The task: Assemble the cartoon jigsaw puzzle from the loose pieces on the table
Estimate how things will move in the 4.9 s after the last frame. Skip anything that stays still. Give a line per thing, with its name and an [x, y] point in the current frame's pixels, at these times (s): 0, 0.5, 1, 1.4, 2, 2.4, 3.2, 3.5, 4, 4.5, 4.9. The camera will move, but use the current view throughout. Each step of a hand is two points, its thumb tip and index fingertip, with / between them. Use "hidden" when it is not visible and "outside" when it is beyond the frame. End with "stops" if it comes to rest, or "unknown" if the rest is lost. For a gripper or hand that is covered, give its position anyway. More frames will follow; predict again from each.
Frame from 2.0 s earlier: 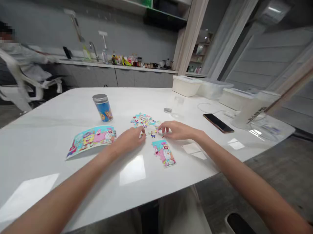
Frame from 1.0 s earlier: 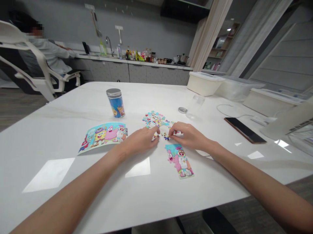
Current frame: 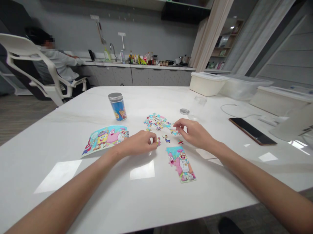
pink puzzle piece: hidden hidden hidden hidden [167, 119] [169, 140] [174, 165] [175, 171] [177, 170] stops
left hand: [156, 145]/[155, 148] [159, 145]/[151, 146] [159, 146]/[157, 146] [158, 146]/[155, 143] [158, 146]/[155, 143] [158, 146]/[155, 142] [162, 170]/[170, 170] [167, 177]/[169, 180] [168, 172]/[171, 179] [169, 173]/[169, 178] [170, 173]/[170, 176]
right hand: [179, 128]/[174, 128] [181, 127]/[177, 128] [178, 129]/[175, 129] [167, 118]/[165, 118] [167, 118]/[166, 118] [171, 142]/[169, 141] [177, 165]/[174, 166] [180, 158]/[176, 160] [182, 166]/[179, 165] stops

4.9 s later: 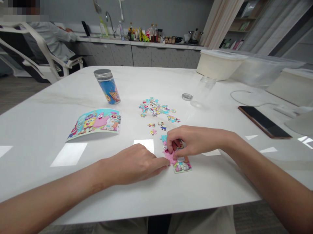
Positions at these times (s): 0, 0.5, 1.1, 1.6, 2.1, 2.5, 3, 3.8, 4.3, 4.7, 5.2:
red and white patterned puzzle piece: [177, 130] [177, 130] [177, 130] [177, 130] [175, 124] [174, 124] [174, 125] [173, 125] [171, 124] stops
yellow and brown puzzle piece: [151, 125] [151, 125] [151, 125] [151, 125] [148, 120] stops
left hand: [161, 163]/[161, 166] [162, 164]/[162, 163] [161, 161]/[153, 138] [148, 135]/[144, 125] [146, 133]/[144, 123] [146, 133]/[147, 125] [146, 132]/[146, 126] stops
right hand: [176, 157]/[173, 156] [175, 146]/[176, 148] [186, 140]/[190, 140] [177, 127]/[178, 129] [177, 120]/[179, 122] [174, 120]/[172, 122] [174, 120]/[170, 118] [174, 124]/[174, 127] [174, 123]/[172, 126] stops

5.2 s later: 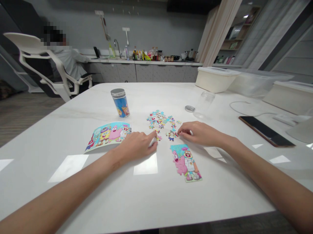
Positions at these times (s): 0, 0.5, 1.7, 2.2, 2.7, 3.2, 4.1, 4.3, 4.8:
yellow and brown puzzle piece: [157, 131] [157, 132] [157, 132] [157, 132] [157, 133] [156, 134] [154, 138] stops
left hand: [154, 142]/[153, 139] [155, 142]/[153, 138] [154, 142]/[153, 138] [154, 141]/[152, 135] [153, 141]/[152, 135] [154, 141]/[150, 136] [151, 138]/[149, 137] [149, 138]/[149, 137] [152, 138]/[150, 137]

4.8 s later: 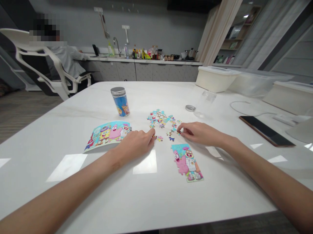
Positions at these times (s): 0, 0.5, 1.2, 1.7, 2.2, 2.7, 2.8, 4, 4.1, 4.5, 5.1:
turquoise puzzle piece with a dark patch: hidden hidden hidden [151, 122] [151, 125] [160, 130] [167, 134] [171, 145] [171, 148] [172, 153] [172, 152]
left hand: [152, 138]/[150, 137] [151, 137]/[152, 134] [150, 134]/[147, 126] [151, 124]/[152, 124] [150, 126]/[150, 123] [160, 130]/[156, 132] [166, 134]/[162, 137] [169, 148]/[165, 148] [169, 152]/[165, 152] [171, 155]/[168, 158] [169, 155]/[166, 156]
right hand: [183, 133]/[179, 134] [187, 131]/[186, 132] [185, 130]/[185, 132] [184, 130]/[185, 132] [184, 130]/[185, 131] [183, 130]/[184, 130] [182, 129]/[181, 127] [175, 144]/[176, 147] [181, 148]/[180, 151] [184, 159]/[186, 158] [184, 159]/[188, 158]

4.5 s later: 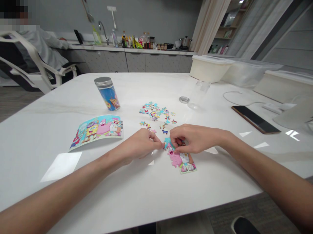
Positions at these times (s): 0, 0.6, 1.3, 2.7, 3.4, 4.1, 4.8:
left hand: [164, 149]/[161, 152] [162, 148]/[159, 150] [162, 147]/[161, 150] [147, 143]/[146, 124] [136, 141]/[139, 128] [137, 143]/[148, 133] [139, 150]/[143, 123]
right hand: [178, 151]/[179, 150] [178, 151]/[181, 150] [177, 151]/[182, 150] [171, 133]/[175, 133] [169, 120]/[162, 119] [168, 113]/[163, 110] [177, 105]/[170, 109]

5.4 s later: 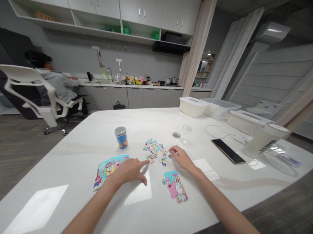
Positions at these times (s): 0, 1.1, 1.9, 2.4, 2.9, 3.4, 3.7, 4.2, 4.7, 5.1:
left hand: [147, 184]/[148, 163] [147, 182]/[151, 162] [148, 183]/[148, 160] [149, 183]/[150, 160] [149, 183]/[150, 163] [148, 181]/[149, 163] [150, 181]/[148, 166] [150, 180]/[148, 164] [149, 182]/[149, 164] [150, 167]/[148, 168]
right hand: [171, 150]/[169, 152] [170, 152]/[167, 155] [168, 156]/[164, 153] [168, 158]/[164, 153] [169, 155]/[165, 152] [168, 156]/[163, 153] [166, 155]/[162, 153] [165, 154]/[162, 151] [167, 152]/[162, 152] [164, 156]/[161, 154]

